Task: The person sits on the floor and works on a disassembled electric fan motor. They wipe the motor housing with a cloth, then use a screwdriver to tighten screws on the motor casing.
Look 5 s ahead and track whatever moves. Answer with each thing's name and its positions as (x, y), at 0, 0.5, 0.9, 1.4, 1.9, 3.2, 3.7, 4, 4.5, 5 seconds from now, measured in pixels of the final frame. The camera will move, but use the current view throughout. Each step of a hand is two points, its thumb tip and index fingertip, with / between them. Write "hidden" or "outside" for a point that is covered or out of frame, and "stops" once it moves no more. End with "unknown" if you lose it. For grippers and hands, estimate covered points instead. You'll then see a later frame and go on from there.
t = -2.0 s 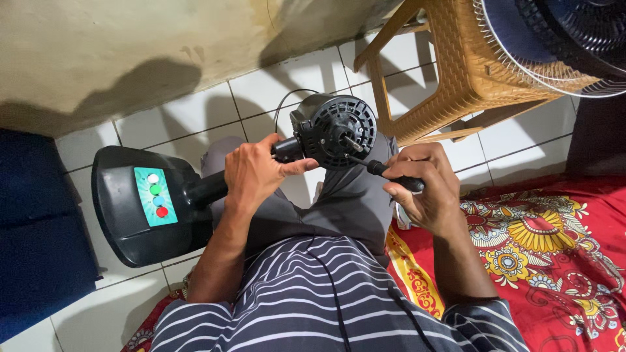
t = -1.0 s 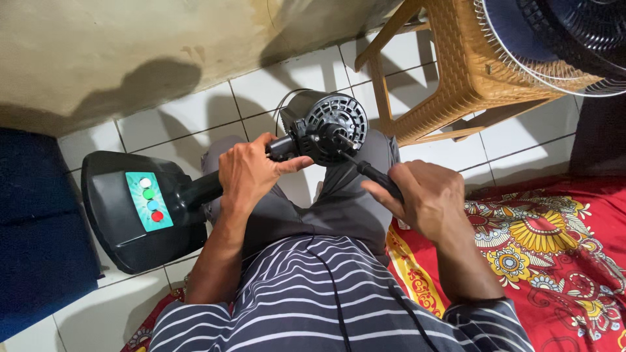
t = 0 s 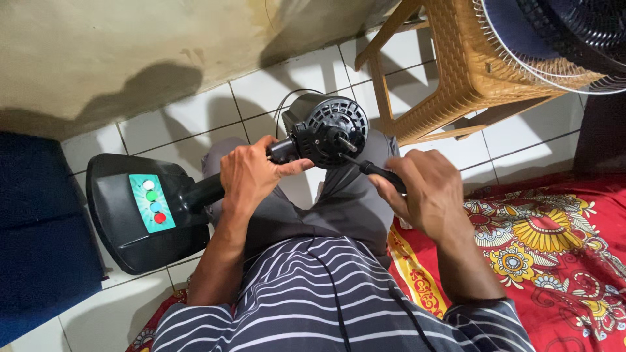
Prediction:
black-handled screwdriver: (377, 172) (374, 169) (364, 175) (364, 170) (366, 168) (358, 177) (356, 183) (361, 184) (367, 179) (365, 175)
left hand: (313, 166)/(274, 156) (315, 169)/(275, 155) (307, 157)/(275, 152) (301, 150)/(274, 145) (302, 149)/(275, 147) (319, 187)/(280, 163) (318, 180)/(282, 159) stops
right hand: (375, 182)/(397, 168) (371, 180)/(383, 163) (368, 191)/(372, 170) (361, 187)/(380, 170) (368, 182)/(388, 170) (359, 208)/(356, 188) (349, 203)/(361, 190) (367, 219)/(355, 201) (362, 189)/(379, 176) (368, 195)/(377, 175)

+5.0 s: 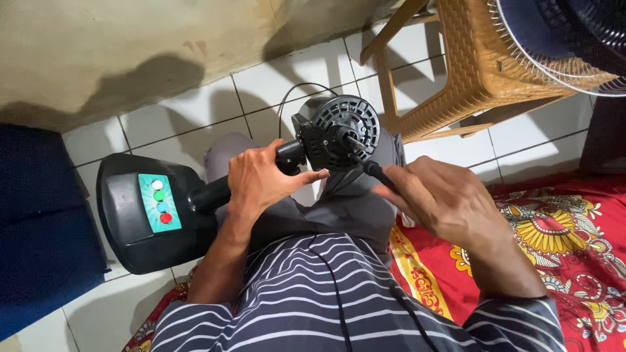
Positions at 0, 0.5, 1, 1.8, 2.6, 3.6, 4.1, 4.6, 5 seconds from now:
right hand: (380, 193)/(391, 174) (377, 186)/(388, 168) (373, 193)/(392, 177) (383, 188)/(386, 170) (383, 193)/(385, 158) (383, 193)/(392, 164) (384, 198)/(384, 176) (384, 189)/(394, 170) (385, 190)/(391, 166)

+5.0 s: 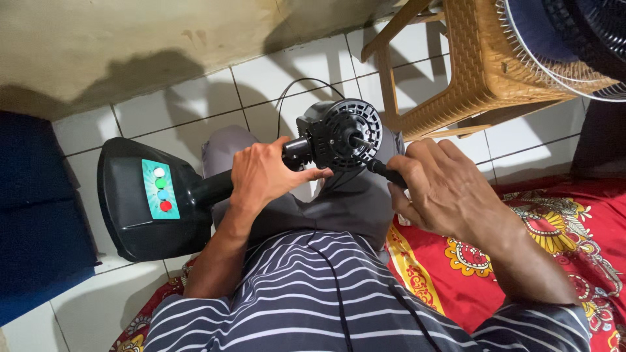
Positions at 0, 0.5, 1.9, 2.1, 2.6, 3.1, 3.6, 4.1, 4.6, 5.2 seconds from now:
black electric fan body with motor and base: (291, 152) (291, 152) (291, 153) (291, 153) (291, 154) (287, 151) (288, 152) (284, 153) (305, 135) (347, 120)
black-handled screwdriver: (381, 169) (380, 165) (375, 166) (375, 171) (378, 166) (379, 153) (377, 159) (503, 102) (504, 93) (485, 95)
left hand: (331, 178)/(291, 151) (330, 179)/(292, 150) (329, 180)/(291, 153) (330, 179)/(292, 152) (328, 178)/(293, 155) (326, 172)/(283, 160) (326, 173)/(287, 159) (324, 175)/(286, 154) (348, 159)/(306, 138) (384, 152)/(336, 130)
right hand: (390, 187)/(398, 163) (393, 184)/(394, 158) (385, 186)/(389, 168) (375, 187)/(396, 176) (381, 183)/(386, 159) (381, 170)/(384, 141) (368, 173)/(379, 149) (494, 92)/(499, 92) (497, 78)/(505, 71) (486, 73)/(496, 69)

